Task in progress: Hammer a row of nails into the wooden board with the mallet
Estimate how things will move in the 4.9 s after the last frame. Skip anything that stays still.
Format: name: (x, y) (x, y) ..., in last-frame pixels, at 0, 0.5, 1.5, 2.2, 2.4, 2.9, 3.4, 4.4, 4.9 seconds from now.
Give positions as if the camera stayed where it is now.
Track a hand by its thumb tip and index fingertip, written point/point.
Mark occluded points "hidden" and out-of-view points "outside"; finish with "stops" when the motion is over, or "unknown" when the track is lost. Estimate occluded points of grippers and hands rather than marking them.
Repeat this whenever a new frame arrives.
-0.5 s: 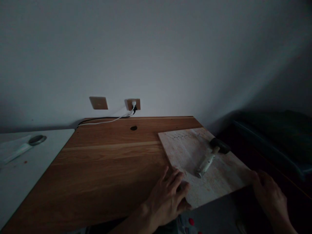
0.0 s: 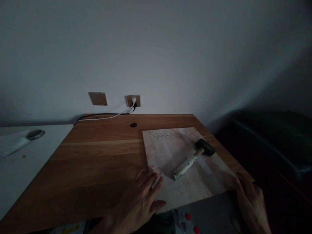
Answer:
square wooden board: (181, 164) (128, 177) (129, 174) (129, 174) (129, 174) (129, 174) (129, 174) (129, 174) (125, 175)
left hand: (165, 205)/(166, 181) (81, 191)/(93, 184) (115, 140)/(115, 141) (123, 142)/(119, 142) (124, 143)/(124, 142) (123, 140)/(125, 142) (122, 144)/(121, 145) (78, 220)/(86, 196) outside/(80, 210)

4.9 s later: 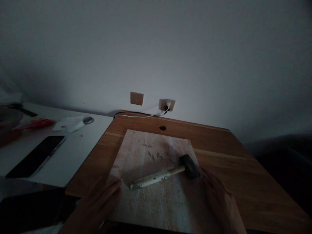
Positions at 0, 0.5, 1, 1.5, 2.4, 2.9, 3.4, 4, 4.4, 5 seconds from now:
square wooden board: (156, 174) (124, 165) (123, 164) (126, 164) (173, 182) (172, 178) stops
rubber mallet with wooden handle: (170, 173) (170, 173) (170, 173) (170, 173) (170, 173) (201, 187) (211, 186) (222, 184) (226, 182) (226, 183)
small metal nail: hidden hidden hidden hidden hidden hidden (164, 163) (168, 167) (181, 152) (200, 152)
left hand: (109, 212)/(122, 193) (75, 179)/(83, 173) (74, 156)/(74, 155) (87, 153)/(84, 154) (154, 165)/(157, 162) (178, 198)/(175, 195) (162, 152)/(165, 154) (166, 169)/(168, 169) (182, 153)/(184, 154) (197, 151)/(201, 154)
right hand: (206, 183)/(199, 171) (173, 174)/(169, 165) (181, 175)/(177, 172) (171, 178)/(167, 167) (220, 204)/(218, 196) (192, 193)/(183, 191) unknown

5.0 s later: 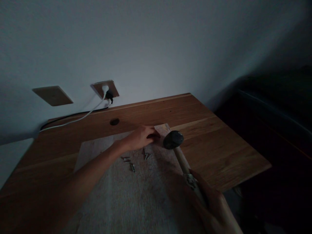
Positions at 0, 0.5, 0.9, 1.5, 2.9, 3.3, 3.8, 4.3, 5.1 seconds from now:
rubber mallet with wooden handle: (184, 165) (185, 165) (184, 164) (181, 155) (173, 156) (173, 156) (180, 159) stops
small metal nail: hidden hidden hidden hidden hidden hidden hidden (146, 144) (150, 139)
left hand: (155, 138)/(159, 140) (155, 138)/(158, 138) (156, 140)/(161, 139) (157, 141)/(161, 132) (155, 141)/(162, 132) (154, 141)/(162, 132) (145, 146)/(155, 138) (146, 145)/(150, 145) (149, 142)/(151, 141)
right hand: (186, 184)/(182, 171) (187, 184)/(184, 171) (188, 184)/(186, 173) (179, 173)/(183, 163) (171, 172)/(178, 164) (172, 174)/(178, 166) (181, 176)/(181, 169) (180, 177)/(180, 167) (180, 177)/(179, 168)

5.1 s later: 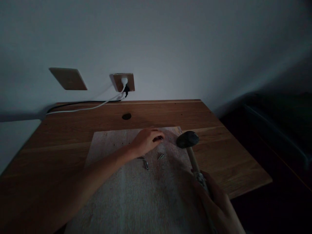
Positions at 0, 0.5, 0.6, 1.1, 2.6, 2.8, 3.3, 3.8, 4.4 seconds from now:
rubber mallet with wooden handle: (194, 163) (186, 159) (181, 159) (179, 162) (191, 168) (191, 168) (183, 164) (171, 161) (174, 163)
small metal nail: (161, 156) (161, 156) (161, 156) (161, 156) (154, 138) stops
left hand: (161, 141)/(164, 141) (160, 141)/(165, 132) (159, 141)/(165, 131) (157, 142)/(165, 131) (152, 141)/(151, 142) (153, 142)/(151, 142) (152, 142)/(157, 136) (151, 143)/(158, 134) (149, 144)/(154, 137)
right hand: (194, 179)/(189, 170) (187, 179)/(185, 169) (181, 178)/(180, 168) (178, 180)/(177, 171) (195, 192)/(193, 179) (196, 192)/(195, 180) (186, 186)/(185, 174) (171, 180)/(172, 169) (174, 184)/(174, 172)

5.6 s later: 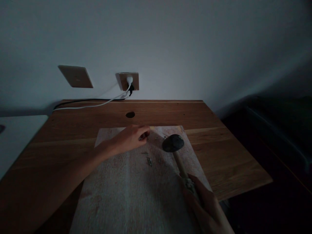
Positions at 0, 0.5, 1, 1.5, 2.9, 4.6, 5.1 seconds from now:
rubber mallet with wooden handle: (181, 166) (181, 166) (169, 157) (165, 157) (173, 165) (165, 164) (174, 166)
small metal nail: (144, 153) (144, 153) hidden hidden (141, 136) (139, 138) hidden
left hand: (145, 138)/(147, 138) (147, 140)/(147, 141) (147, 140)/(152, 132) (145, 140)/(152, 130) (139, 139)/(141, 140) (138, 144)/(140, 134) (148, 163)/(151, 164)
right hand: (186, 187)/(184, 175) (184, 186)/(182, 175) (169, 176)/(167, 165) (164, 175)/(163, 164) (177, 185)/(176, 174) (165, 185)/(163, 171) (176, 186)/(171, 176)

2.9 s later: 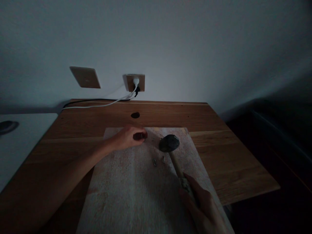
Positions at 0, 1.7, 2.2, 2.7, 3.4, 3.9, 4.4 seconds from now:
rubber mallet with wooden handle: (177, 166) (170, 165) (178, 167) (178, 167) (178, 166) (161, 160) (151, 161)
small metal nail: (155, 162) (155, 162) (156, 160) (137, 138) (140, 139) (138, 137) (137, 136)
left hand: (144, 139)/(146, 140) (142, 144)/(145, 135) (153, 163)/(156, 164) (132, 139)/(138, 140) (138, 141)/(142, 141) (135, 141)/(141, 136) (135, 142)/(141, 131)
right hand: (181, 186)/(179, 175) (170, 185)/(167, 171) (180, 187)/(175, 177) (181, 188)/(176, 177) (180, 188)/(175, 176) (162, 182)/(159, 173) (151, 182)/(151, 179)

